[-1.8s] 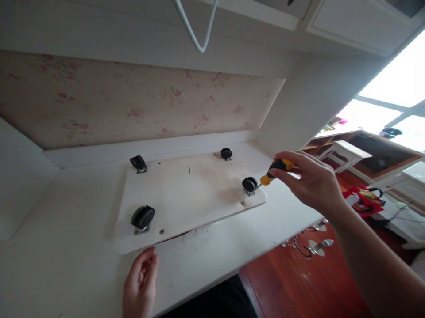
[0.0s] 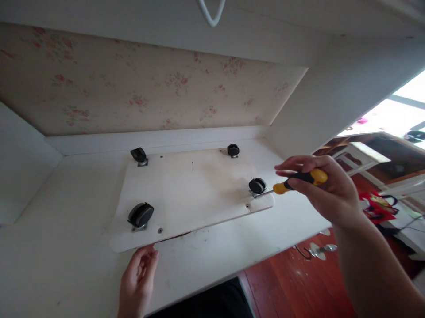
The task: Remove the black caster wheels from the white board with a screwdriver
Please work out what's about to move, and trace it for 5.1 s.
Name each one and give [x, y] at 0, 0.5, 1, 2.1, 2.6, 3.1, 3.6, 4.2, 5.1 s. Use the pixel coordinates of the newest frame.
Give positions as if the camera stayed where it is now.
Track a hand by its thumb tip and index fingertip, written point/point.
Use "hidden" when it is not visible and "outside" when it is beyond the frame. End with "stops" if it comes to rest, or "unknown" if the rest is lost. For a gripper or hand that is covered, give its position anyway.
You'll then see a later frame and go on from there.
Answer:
yellow and black screwdriver: [290, 185] [279, 183] [285, 186] [276, 182] [288, 188] [287, 192] [268, 178] [284, 191] [280, 189]
left hand: [158, 254]/[154, 250] [158, 254]/[153, 250] [159, 255]/[154, 250] [148, 258]/[144, 249] [150, 259]/[144, 249] [150, 261]/[143, 249] [151, 261]/[144, 249] [152, 260]/[143, 249] [154, 258]/[144, 248]
right hand: [292, 184]/[300, 174] [297, 184]/[299, 179] [289, 160]/[293, 171] [280, 176]/[290, 180] [305, 159]/[301, 174] [306, 202]/[286, 196] [264, 162]/[271, 166] [317, 179]/[305, 188] [302, 172]/[298, 186]

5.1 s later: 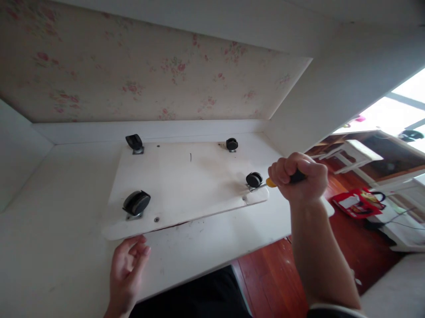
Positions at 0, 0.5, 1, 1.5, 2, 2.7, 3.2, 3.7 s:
yellow and black screwdriver: [277, 180] [285, 179] [284, 178] [272, 168] [280, 173] [285, 171] [284, 175] [286, 180]
left hand: [148, 247]/[138, 238] [110, 248]/[118, 251] unknown
right hand: [301, 163]/[296, 177] [314, 162]/[304, 176] [302, 163]/[296, 172] [283, 166]/[283, 163] [285, 160]/[292, 165] [323, 161]/[316, 168] [300, 159]/[302, 170] [315, 148]/[304, 164]

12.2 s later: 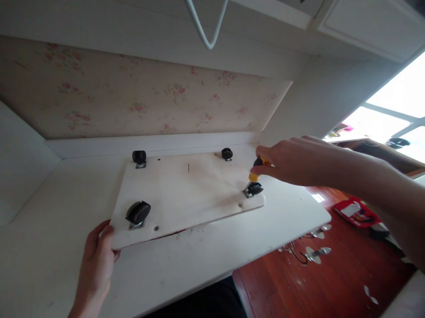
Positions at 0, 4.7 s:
right hand: [252, 168]/[266, 166] [259, 173]/[259, 164]

